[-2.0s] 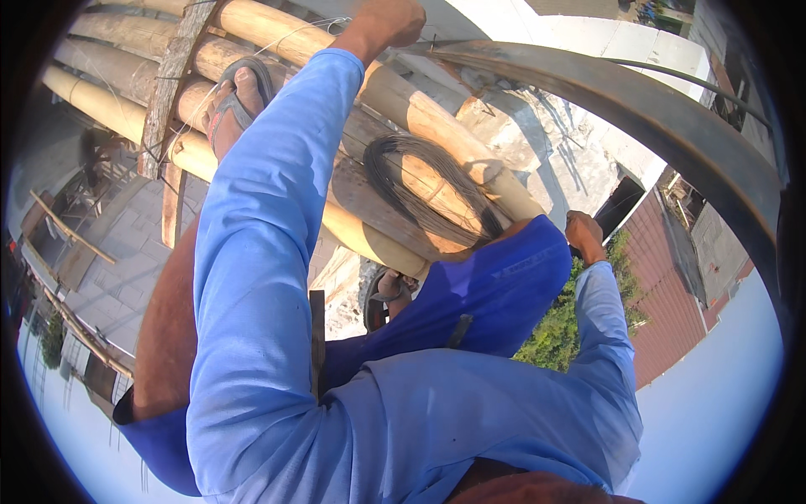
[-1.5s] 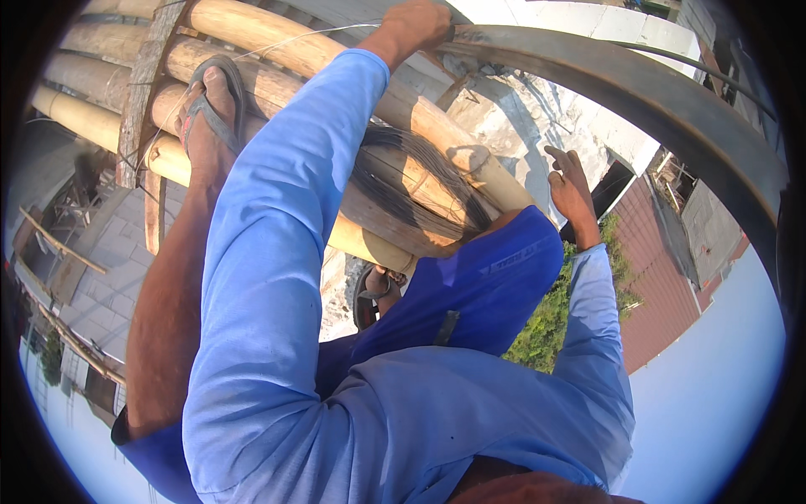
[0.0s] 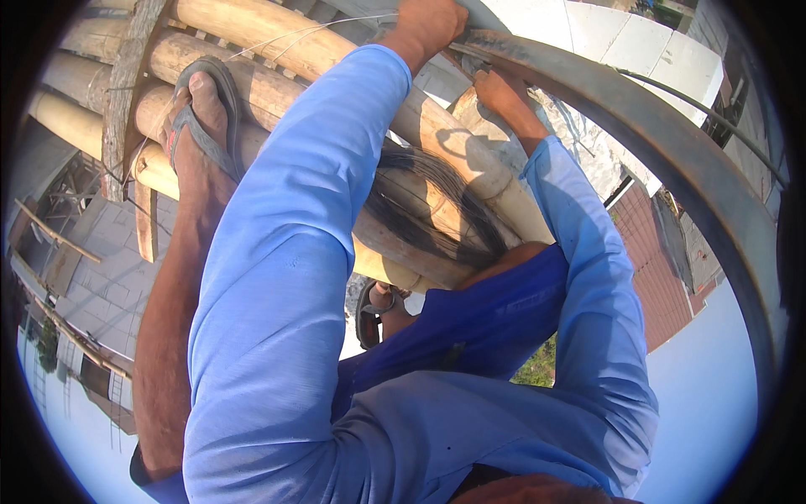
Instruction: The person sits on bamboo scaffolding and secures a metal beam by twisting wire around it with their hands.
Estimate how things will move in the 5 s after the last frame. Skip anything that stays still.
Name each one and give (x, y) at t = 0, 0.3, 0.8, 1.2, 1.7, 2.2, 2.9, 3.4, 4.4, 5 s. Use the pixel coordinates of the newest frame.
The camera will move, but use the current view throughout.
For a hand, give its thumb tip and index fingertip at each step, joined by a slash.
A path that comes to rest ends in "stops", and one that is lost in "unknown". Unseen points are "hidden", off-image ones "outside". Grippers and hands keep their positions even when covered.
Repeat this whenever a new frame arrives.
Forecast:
thin tie wire strand: (365, 18) (352, 22) (364, 27) (366, 27) (352, 34) (438, 26) (428, 23) (440, 27) (439, 28) (435, 35)
left hand: (444, 19)/(438, 15) (443, 15)/(434, 11) (444, 16)/(438, 21) (446, 18)/(441, 23) (438, 27)/(431, 27) (427, 28)/(424, 27) (420, 0)/outside (424, 8)/(419, 11) (438, 14)/(426, 15) (397, 48)/(395, 51)
right hand: (480, 70)/(486, 68) (497, 83)/(499, 82) (481, 83)/(483, 83) (460, 80)/(461, 82) (454, 77)/(453, 80) (448, 75)/(451, 76) (441, 74)/(437, 79) (464, 91)/(464, 89) (473, 78)/(478, 72) (430, 41)/(426, 45)

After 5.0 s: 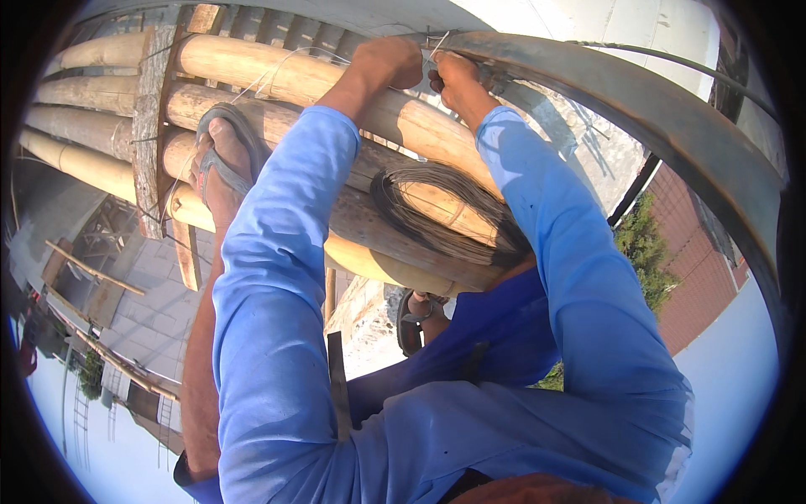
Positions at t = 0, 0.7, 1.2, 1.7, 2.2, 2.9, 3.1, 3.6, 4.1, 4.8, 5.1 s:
thin tie wire strand: (437, 45) (431, 39) (434, 56) (437, 44) (441, 49) (445, 60) (452, 66) (446, 71) (446, 68) (444, 67) (446, 57)
left hand: (403, 64)/(402, 67) (386, 52)/(379, 52) (396, 76)/(399, 77) (407, 45)/(403, 47) (420, 28)/(410, 30) (444, 34)/(442, 38) (453, 40)/(451, 42) (451, 36)/(455, 39) (454, 36)/(458, 32) (435, 45)/(430, 48) (430, 44)/(422, 52)
right hand: (434, 52)/(431, 56) (434, 49)/(421, 48) (427, 44)/(417, 47) (431, 49)/(424, 49) (439, 67)/(439, 65) (442, 73)/(437, 78) (439, 73)/(440, 82) (442, 72)/(443, 81) (433, 63)/(437, 76) (449, 77)/(443, 85) (451, 78)/(445, 86)

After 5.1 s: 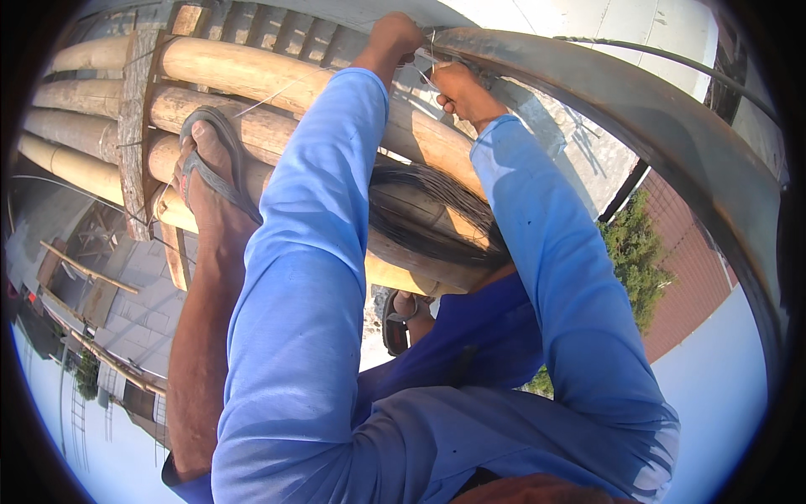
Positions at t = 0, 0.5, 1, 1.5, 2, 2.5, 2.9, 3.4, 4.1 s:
left hand: (414, 40)/(406, 49) (407, 14)/(418, 21) (414, 15)/(401, 18) (423, 20)/(420, 29) (418, 42)/(423, 39) (433, 42)/(433, 34) (435, 37)/(435, 35) (442, 31)/(438, 30) (417, 39)/(411, 39)
right hand: (436, 75)/(430, 82) (426, 76)/(429, 85) (432, 81)/(429, 84) (434, 92)/(434, 94) (431, 84)/(431, 92) stops

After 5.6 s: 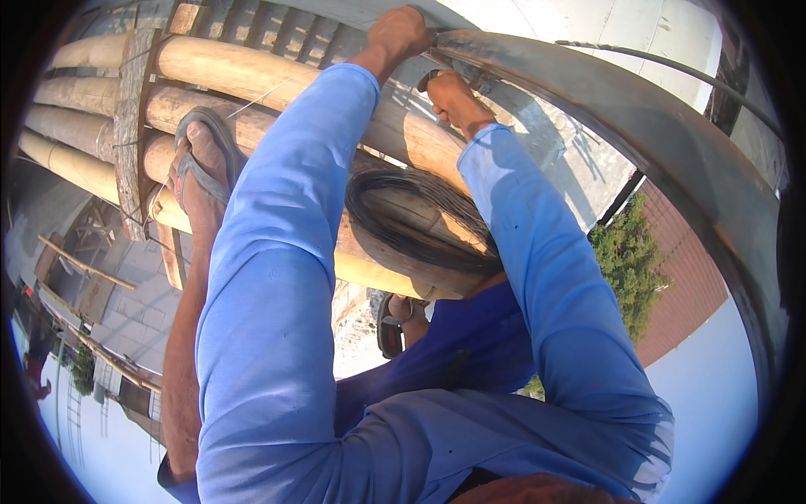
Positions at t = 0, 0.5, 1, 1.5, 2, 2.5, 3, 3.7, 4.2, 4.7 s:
thin tie wire strand: (431, 53) (435, 54) (430, 55) (419, 47) (419, 34) (419, 34) (417, 31) (421, 32) (401, 30) (409, 37)
left hand: (435, 32)/(414, 31) (428, 36)/(426, 36) (421, 33)/(423, 29) (380, 58)/(373, 54) outside outside outside outside outside unknown
right hand: (433, 88)/(430, 91) (427, 90)/(427, 97) (431, 86)/(427, 92) (414, 70)/(406, 73) (389, 70)/(385, 64) (429, 83)/(429, 47) (409, 44)/(429, 31) (418, 44)/(404, 58) (430, 29)/(390, 36) (408, 62)/(428, 55)

